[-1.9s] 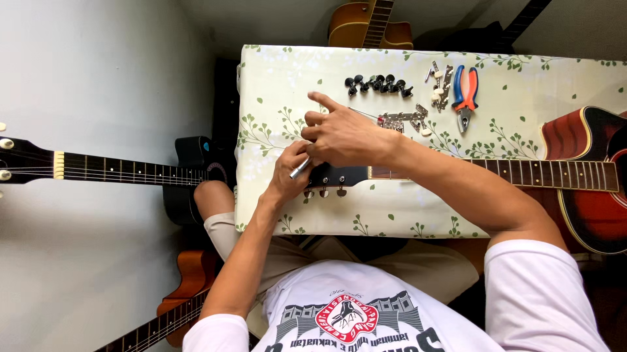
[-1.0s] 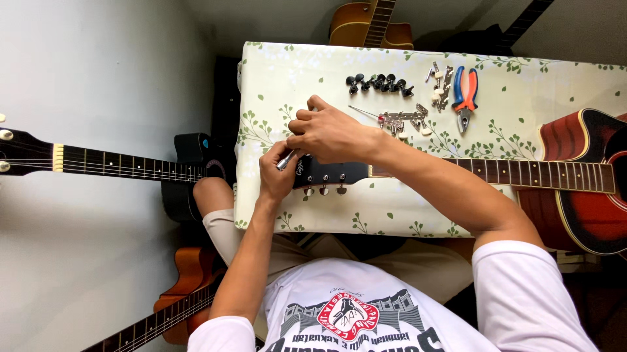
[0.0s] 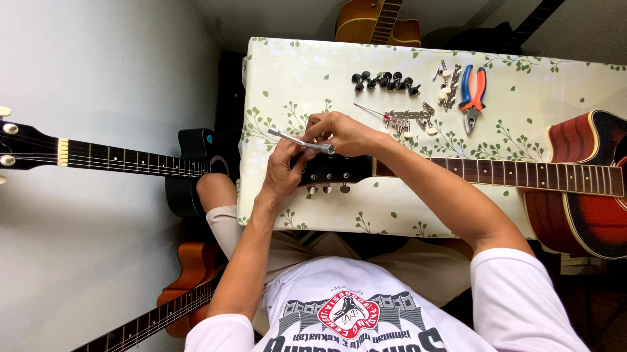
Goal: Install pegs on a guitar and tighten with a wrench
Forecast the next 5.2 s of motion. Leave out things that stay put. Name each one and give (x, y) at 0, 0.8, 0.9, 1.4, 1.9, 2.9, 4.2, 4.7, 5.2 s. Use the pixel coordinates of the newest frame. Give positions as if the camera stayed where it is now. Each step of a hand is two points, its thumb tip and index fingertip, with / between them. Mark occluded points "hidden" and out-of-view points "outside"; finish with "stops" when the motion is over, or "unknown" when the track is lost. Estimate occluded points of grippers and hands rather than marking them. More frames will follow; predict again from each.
right hand: (308, 154)/(298, 147) (306, 153)/(308, 150) (304, 151)/(307, 152) (306, 153)/(307, 150) (307, 152)/(313, 147) (304, 155)/(306, 147) (313, 141)/(297, 148) (317, 137)/(298, 139) (321, 139)/(299, 148)

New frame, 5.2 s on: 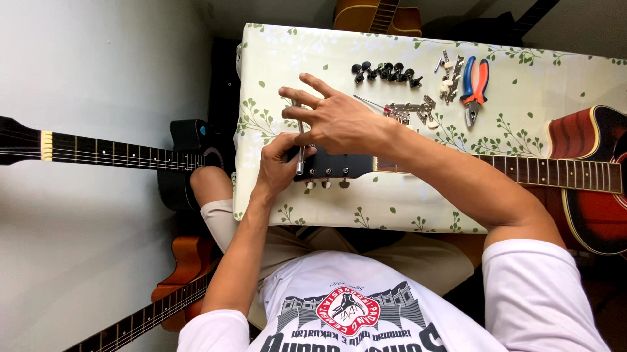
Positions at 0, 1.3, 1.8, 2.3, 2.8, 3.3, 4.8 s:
silver Y-shaped socket wrench: (301, 140) (331, 166) (340, 166) (341, 161) stops
left hand: (314, 149)/(310, 144) (338, 169)/(336, 173) (344, 170)/(341, 167) (349, 170)/(351, 165) (350, 173)/(347, 166) stops
right hand: (321, 131)/(298, 141) (354, 155)/(338, 160) (356, 152)/(335, 166) (362, 162)/(358, 148) (341, 170)/(346, 166) stops

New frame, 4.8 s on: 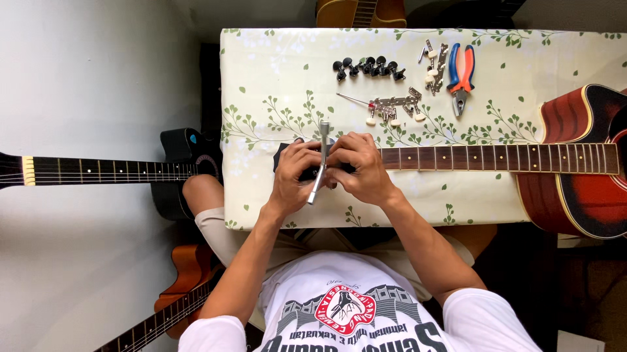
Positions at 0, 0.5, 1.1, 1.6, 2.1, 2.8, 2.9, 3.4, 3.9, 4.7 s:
silver Y-shaped socket wrench: (323, 164) (319, 165) (317, 171) (320, 165) (318, 166) (321, 168) (322, 167) (320, 168) (318, 168) (311, 163)
left hand: (335, 175)/(329, 166) (331, 174)/(335, 167) (322, 173)/(323, 173) (333, 175)/(330, 168) (329, 172)/(331, 169) (325, 171)/(323, 174) (324, 171)/(322, 173) (321, 169)/(324, 172) stops
right hand: (323, 168)/(328, 168) (323, 165)/(308, 171) (308, 176)/(318, 168) (330, 144)/(327, 150) (332, 163)/(298, 167) (327, 164)/(321, 166) (326, 160)/(321, 164) (324, 157)/(324, 163) (320, 175)/(322, 158) (320, 160)/(309, 160)

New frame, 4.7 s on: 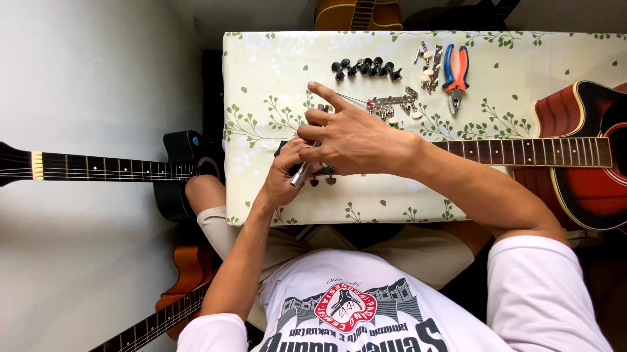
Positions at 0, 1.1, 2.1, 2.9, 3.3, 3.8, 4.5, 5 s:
silver Y-shaped socket wrench: (312, 156) (301, 160) (305, 162) (304, 161) (304, 163) (300, 163) (296, 164) (295, 157)
left hand: (319, 165)/(321, 168) (317, 170)/(320, 166) (317, 169)/(314, 162) (317, 169)/(314, 161) (316, 168)/(312, 163) (316, 169)/(313, 163) (308, 169)/(308, 177) (305, 172)/(306, 178)
right hand: (320, 152)/(310, 153) (313, 113)/(315, 115) (303, 170)/(313, 164) (303, 170)/(312, 161) (303, 172)/(310, 163) (304, 170)/(295, 149) (293, 164)/(302, 153) (302, 161)/(302, 151)

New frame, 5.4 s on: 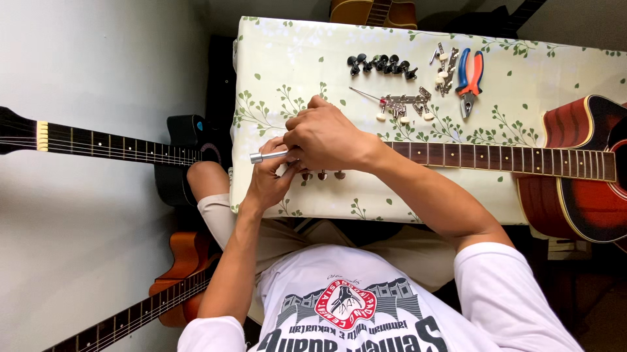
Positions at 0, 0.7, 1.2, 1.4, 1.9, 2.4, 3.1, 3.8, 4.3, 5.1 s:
right hand: (289, 156)/(298, 151) (295, 157)/(293, 152) (300, 160)/(296, 158) (301, 162)/(301, 158) (297, 162)/(302, 160) (298, 162)/(303, 159) (296, 164)/(302, 156) (306, 157)/(292, 161) (291, 161)/(295, 154) (302, 156)/(301, 159)

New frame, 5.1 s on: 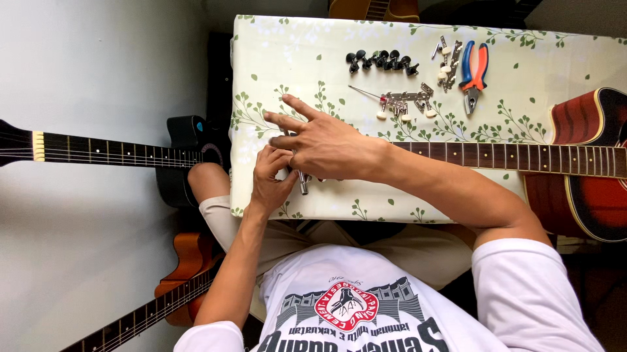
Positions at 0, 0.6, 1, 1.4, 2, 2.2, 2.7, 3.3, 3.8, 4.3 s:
silver Y-shaped socket wrench: (295, 159) (293, 157) (291, 161) (294, 162) (294, 163) (295, 163) (289, 160) (294, 164) (301, 132) (313, 88)
left hand: (301, 166)/(298, 166) (306, 165)/(302, 170) (303, 167)/(306, 166) (300, 166)/(302, 169) (307, 167)/(305, 165) (306, 164)/(305, 167) (299, 161)/(302, 161) (302, 164)/(304, 166) (290, 134)/(295, 130) (312, 143)/(310, 139)
right hand: (300, 159)/(300, 162) (298, 162)/(307, 160) (299, 156)/(285, 166) (289, 165)/(292, 162) (304, 158)/(291, 163) (299, 156)/(302, 158) (293, 156)/(287, 149) (298, 163)/(295, 163) (309, 129)/(302, 126) (317, 91)/(311, 87)

